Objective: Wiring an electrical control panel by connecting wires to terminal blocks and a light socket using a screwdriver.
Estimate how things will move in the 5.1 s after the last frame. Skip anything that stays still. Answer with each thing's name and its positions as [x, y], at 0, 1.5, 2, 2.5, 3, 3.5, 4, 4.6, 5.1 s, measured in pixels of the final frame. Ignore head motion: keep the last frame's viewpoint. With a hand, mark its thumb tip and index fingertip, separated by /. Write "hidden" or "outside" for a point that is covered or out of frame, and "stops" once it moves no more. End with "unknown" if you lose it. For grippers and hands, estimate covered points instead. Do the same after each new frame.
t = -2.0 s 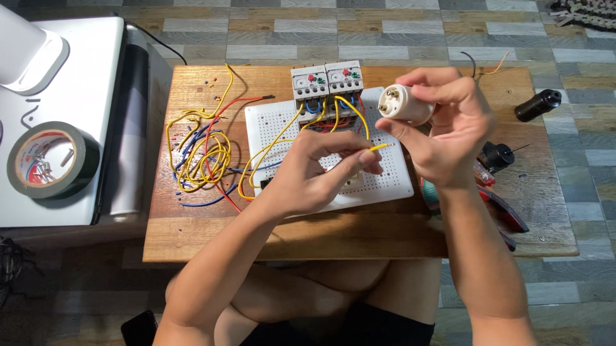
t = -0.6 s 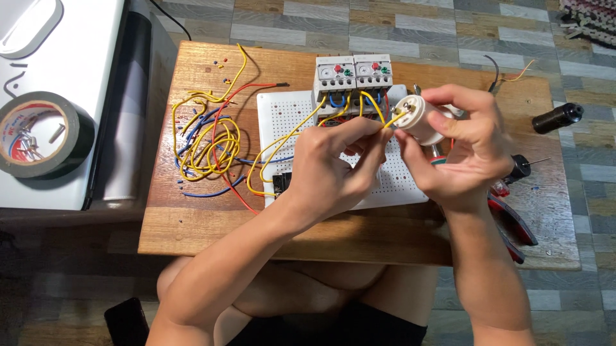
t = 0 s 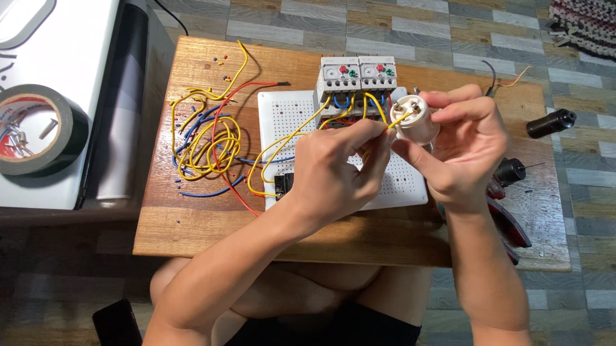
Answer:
white light socket: [414, 118] [421, 159] [417, 158] [433, 151] [416, 134] [415, 122] [418, 121] [418, 124] [413, 129]
yellow wire with stripped end: [393, 125] [398, 128] [403, 134] [403, 135] [409, 146] [399, 128] stops
left hand: [385, 139]/[382, 144] [380, 139]/[394, 141] [384, 145]/[398, 146] [395, 148]/[405, 154] [405, 155]/[412, 158] [389, 146]/[391, 146] [391, 147]/[390, 152] stops
right hand: [404, 145]/[442, 118] [419, 120]/[413, 108] [423, 124]/[415, 127] [448, 106]/[433, 104] [452, 100]/[395, 107] [412, 144]/[440, 84] [420, 142]/[449, 80] [420, 143]/[450, 84] [419, 146]/[445, 87]

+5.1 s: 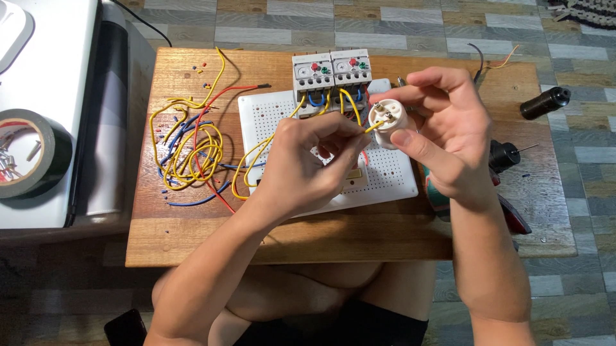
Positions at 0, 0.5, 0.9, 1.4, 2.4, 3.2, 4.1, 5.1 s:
yellow wire with stripped end: [372, 128] [366, 127] [372, 126] [376, 121] [367, 127] [367, 127] [355, 127] [372, 130]
left hand: [362, 146]/[366, 149] [354, 138]/[347, 148] [356, 141]/[356, 140] [361, 137]/[366, 125] [354, 134]/[356, 128] [371, 135]/[365, 79] [374, 144]/[374, 104] [359, 143]/[365, 139]
right hand: [397, 139]/[417, 77] [392, 141]/[407, 92] [387, 144]/[402, 108] [392, 138]/[407, 111] [389, 139]/[398, 125] [381, 142]/[407, 117] [385, 137]/[407, 109] [386, 144]/[412, 115]

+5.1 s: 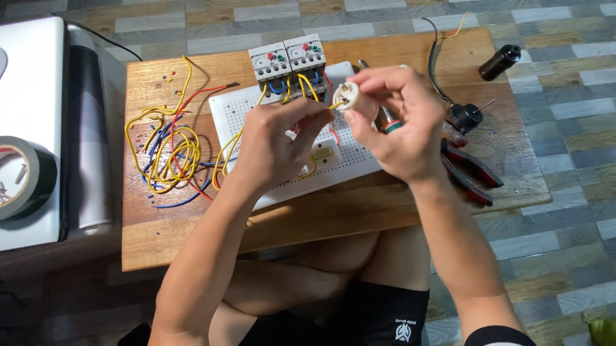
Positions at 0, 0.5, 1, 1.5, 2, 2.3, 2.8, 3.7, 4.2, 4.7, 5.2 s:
white light socket: [354, 101] [372, 134] [323, 257] [308, 278] [366, 177] [349, 150] stops
yellow wire with stripped end: [333, 107] [340, 124] [340, 127] [340, 135] [341, 124] [338, 118] [334, 114] [328, 109] [312, 105] [309, 101] [327, 126]
small white socket cap: hidden [391, 80] [391, 80] [391, 80] [391, 80] [391, 80] [398, 72] [349, 93] [335, 98] [321, 110] [312, 124]
left hand: [324, 122]/[328, 117] [323, 128]/[333, 133] [330, 131]/[323, 137] [331, 137]/[326, 138] [333, 130]/[335, 131] [326, 127]/[332, 128] [322, 124]/[323, 122] [321, 125]/[321, 126] [322, 122]/[316, 96] [331, 135]/[324, 83] [336, 138]/[326, 91]
right hand: [348, 118]/[364, 86] [377, 117]/[374, 104] [385, 191]/[371, 197] [310, 288]/[301, 269] [352, 175]/[359, 161] [340, 156]/[341, 124] [395, 79]/[404, 60] [349, 109]/[343, 84] [345, 108]/[334, 88] [331, 119]/[327, 107] [330, 135]/[319, 110]

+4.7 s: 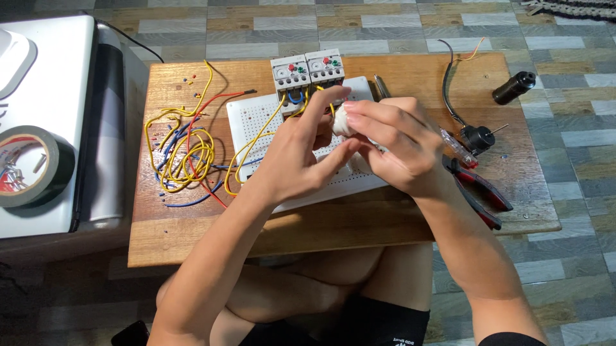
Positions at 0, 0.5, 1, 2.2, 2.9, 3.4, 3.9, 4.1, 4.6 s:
white light socket: [369, 156] [369, 156] [369, 156] [369, 156] [376, 118] [382, 115] [371, 110] [367, 110] [374, 110]
yellow wire with stripped end: [332, 110] [348, 134] [343, 132] [361, 137] [353, 115] [360, 123] [357, 121] [351, 115] [356, 118]
small white socket cap: [344, 119] [334, 132] [327, 155] hidden hidden hidden hidden hidden hidden
left hand: [351, 143]/[348, 93] [357, 147]/[350, 101] [349, 154]/[353, 120] [349, 144]/[349, 154] [340, 130]/[342, 139] [351, 132]/[351, 140] [349, 134]/[348, 141] [346, 129]/[343, 137] [341, 137]/[342, 136]
right hand: [351, 128]/[351, 117] [350, 144]/[344, 119] [354, 136]/[356, 119] [376, 159]/[386, 118] [374, 142]/[381, 96] [362, 142]/[386, 98] [377, 132]/[364, 79] [358, 132]/[367, 87] [354, 130]/[383, 96]

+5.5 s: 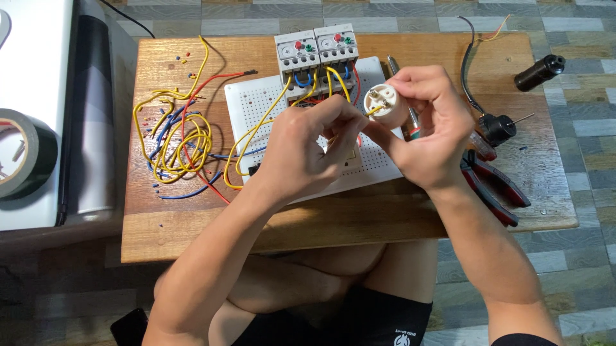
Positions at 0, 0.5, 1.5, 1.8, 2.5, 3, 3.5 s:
white light socket: [386, 106] [382, 100] [380, 109] [377, 117] [364, 140] [362, 145] [357, 144]
yellow wire with stripped end: [372, 112] [366, 108] [352, 124] [349, 130] [336, 142] [348, 142] [349, 140]
green-handled screwdriver: [415, 133] [415, 133] [415, 133] [415, 133] [415, 133] [415, 133] [455, 129]
left hand: [354, 133]/[353, 133] [347, 126]/[350, 126] [360, 141]/[354, 98] [373, 151]/[365, 89] [373, 162]/[383, 115] [369, 158]/[371, 126] [365, 159]/[358, 132]
right hand: [361, 125]/[397, 90] [383, 122]/[400, 95] [376, 127]/[408, 115] [392, 127]/[403, 122] [357, 140]/[381, 134] [412, 177]/[433, 159] [487, 153]/[511, 138]

